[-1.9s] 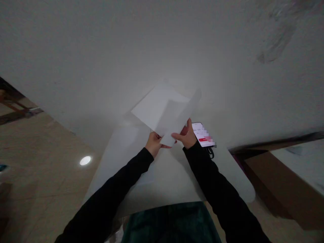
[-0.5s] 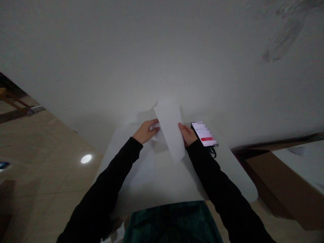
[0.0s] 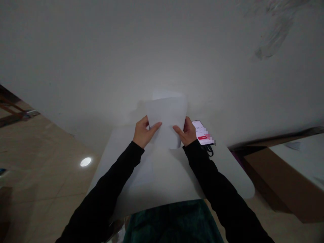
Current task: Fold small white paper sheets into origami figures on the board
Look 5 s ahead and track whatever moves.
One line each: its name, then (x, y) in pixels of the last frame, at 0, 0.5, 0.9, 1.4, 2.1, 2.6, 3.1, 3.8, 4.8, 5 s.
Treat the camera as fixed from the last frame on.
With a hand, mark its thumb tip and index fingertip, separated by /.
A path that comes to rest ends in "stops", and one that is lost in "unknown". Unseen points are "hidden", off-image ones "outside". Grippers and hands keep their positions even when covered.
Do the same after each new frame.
white paper sheet: (168, 120) (173, 123) (170, 125) (168, 125) (172, 121) (170, 122) (170, 123) (169, 127) (167, 132) (165, 131)
left hand: (161, 124)/(159, 118) (163, 124)/(163, 119) (160, 125)/(160, 121) (157, 127)/(159, 124) (159, 125)/(158, 121) (159, 126)/(159, 123) (157, 126)/(159, 125) (155, 123)/(154, 123) (157, 125)/(155, 130) (155, 124)/(153, 129)
right hand: (173, 127)/(178, 118) (170, 129)/(179, 121) (170, 129)/(175, 123) (169, 130)/(173, 125) (172, 127)/(176, 124) (169, 129)/(173, 126) (167, 131)/(171, 129) (174, 128)/(176, 123) (185, 121)/(188, 122) (186, 119)/(189, 119)

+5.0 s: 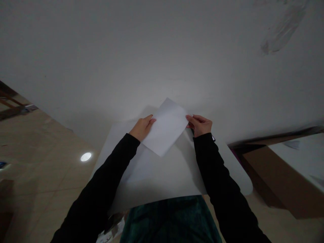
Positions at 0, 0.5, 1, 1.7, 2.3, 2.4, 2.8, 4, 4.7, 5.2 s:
white paper sheet: (166, 127) (165, 123) (163, 120) (162, 115) (158, 112) (157, 112) (155, 109) (159, 130) (159, 130) (156, 128)
left hand: (155, 120)/(154, 125) (153, 117)/(152, 123) (151, 117)/(151, 119) (148, 114)/(149, 117) (144, 110)/(144, 116) (143, 110)/(144, 115) (140, 109)/(141, 114) (155, 135)/(157, 134) (152, 135)/(157, 135) (148, 133)/(152, 133)
right hand: (187, 116)/(190, 116) (185, 115)/(184, 118) (173, 122)/(174, 126) (170, 124)/(171, 130) (166, 127)/(166, 131) (166, 127)/(166, 132) (165, 128)/(165, 133) (166, 132)/(163, 133) (167, 132)/(166, 134) (165, 132)/(163, 128)

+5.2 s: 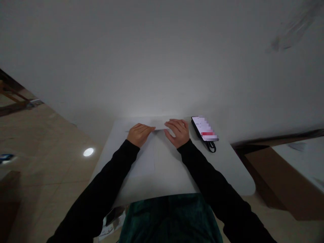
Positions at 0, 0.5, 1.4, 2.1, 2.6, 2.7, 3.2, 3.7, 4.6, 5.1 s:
left hand: (150, 130)/(155, 130) (156, 133)/(158, 133) (138, 125)/(140, 126) (158, 135)/(160, 134) (158, 134)/(159, 134) (157, 134)/(159, 134) (135, 125)/(137, 125) (156, 135)/(160, 133) (151, 131)/(153, 131) (138, 126)/(141, 126)
right hand: (168, 129)/(166, 126) (163, 133)/(161, 134) (176, 124)/(175, 125) (162, 134)/(160, 134) (162, 135)/(159, 135) (162, 134)/(160, 135) (179, 123)/(176, 124) (165, 132)/(163, 133) (163, 131)/(162, 133) (172, 127)/(169, 129)

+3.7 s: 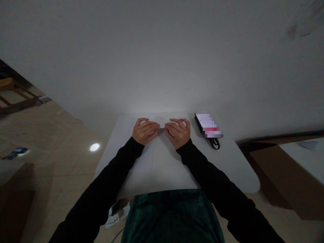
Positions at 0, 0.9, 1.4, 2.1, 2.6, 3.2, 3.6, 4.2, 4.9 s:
white paper sheet: (161, 124) (160, 124) (159, 119) (161, 122) (163, 122) (163, 121) (159, 110) (156, 130) (158, 131)
left hand: (158, 130)/(162, 129) (153, 126)/(155, 126) (141, 122)/(143, 122) (149, 125)/(153, 125) (157, 129)/(161, 125) (152, 123)/(155, 125) (141, 114)/(139, 114) (137, 116)/(154, 116) (153, 121)/(150, 120)
right hand: (167, 128)/(165, 129) (165, 126)/(164, 128) (174, 123)/(172, 124) (166, 125)/(166, 127) (166, 126)/(165, 127) (172, 124)/(171, 126) (172, 119)/(175, 115) (169, 125)/(171, 118) (174, 130)/(163, 130)

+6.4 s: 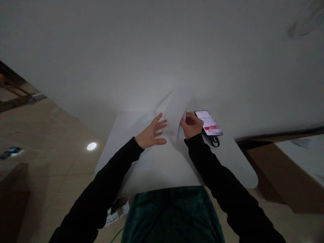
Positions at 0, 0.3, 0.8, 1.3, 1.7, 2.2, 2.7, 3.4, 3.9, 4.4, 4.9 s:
white paper sheet: (175, 113) (161, 115) (162, 129) (160, 125) (158, 122) (161, 111) (161, 119) (164, 119) (164, 125) (163, 117) (160, 120)
left hand: (164, 139)/(163, 114) (168, 130)/(167, 118) (151, 118)/(153, 120) (153, 118)/(152, 115) (151, 116)/(144, 111) (160, 132)/(158, 126) (152, 124)/(154, 122) (157, 125)/(161, 123) (161, 128)/(163, 128) (146, 120)/(150, 120) (152, 124)/(157, 123)
right hand: (179, 117)/(181, 119) (166, 125)/(171, 127) (170, 123)/(168, 122) (167, 121)/(164, 127) (168, 123)/(168, 120) (173, 121)/(169, 118) (172, 123)/(167, 122) (173, 123)/(167, 122) (167, 127)/(165, 127) (189, 116)/(187, 117) (168, 123)/(165, 123)

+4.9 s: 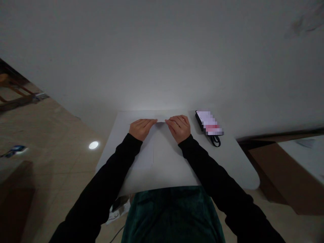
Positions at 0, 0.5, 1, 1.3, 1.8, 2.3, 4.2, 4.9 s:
white paper sheet: (161, 119) (162, 123) (161, 120) (162, 119) (160, 115) (162, 116) (173, 124) (168, 126)
left hand: (152, 123)/(158, 122) (161, 126)/(161, 126) (155, 123)/(156, 123) (154, 123)/(156, 122) (143, 119)/(144, 118) (150, 120)/(150, 111) (155, 118)/(156, 117) (151, 117)/(152, 116)
right hand: (168, 122)/(166, 122) (165, 126)/(162, 126) (170, 123)/(166, 124) (171, 122)/(167, 124) (178, 117)/(175, 120) (176, 117)/(175, 119) (193, 116)/(178, 118) (184, 115)/(180, 116)

